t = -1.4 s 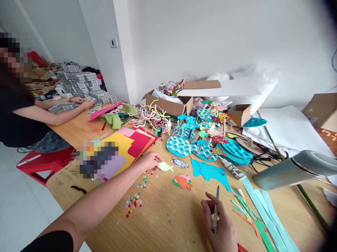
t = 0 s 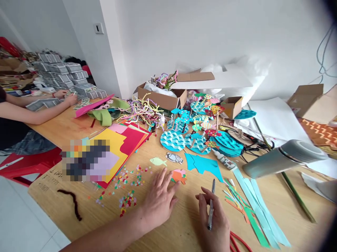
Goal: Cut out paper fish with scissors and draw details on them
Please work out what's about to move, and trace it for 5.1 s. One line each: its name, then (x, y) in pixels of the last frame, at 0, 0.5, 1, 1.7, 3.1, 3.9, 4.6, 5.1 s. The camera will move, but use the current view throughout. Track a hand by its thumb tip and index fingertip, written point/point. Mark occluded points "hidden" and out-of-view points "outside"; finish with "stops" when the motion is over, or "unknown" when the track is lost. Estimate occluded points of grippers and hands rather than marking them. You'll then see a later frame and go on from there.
gray pen: (211, 204) (200, 196) (183, 191) (195, 207) (201, 189) (197, 188) stops
orange paper fish: (179, 177) (179, 177) (175, 179) (180, 196) (180, 192) stops
left hand: (177, 198)/(182, 182) (177, 198)/(178, 188) (177, 199)/(177, 185) (167, 198)/(176, 191) (172, 204)/(178, 198) (172, 204)/(176, 201) (172, 201)/(175, 201) (170, 199)/(174, 200)
right hand: (201, 197)/(202, 190) (195, 195)/(190, 185) (184, 194)/(175, 178) (184, 205)/(182, 195) (186, 182)/(188, 189) (183, 182)/(184, 190) stops

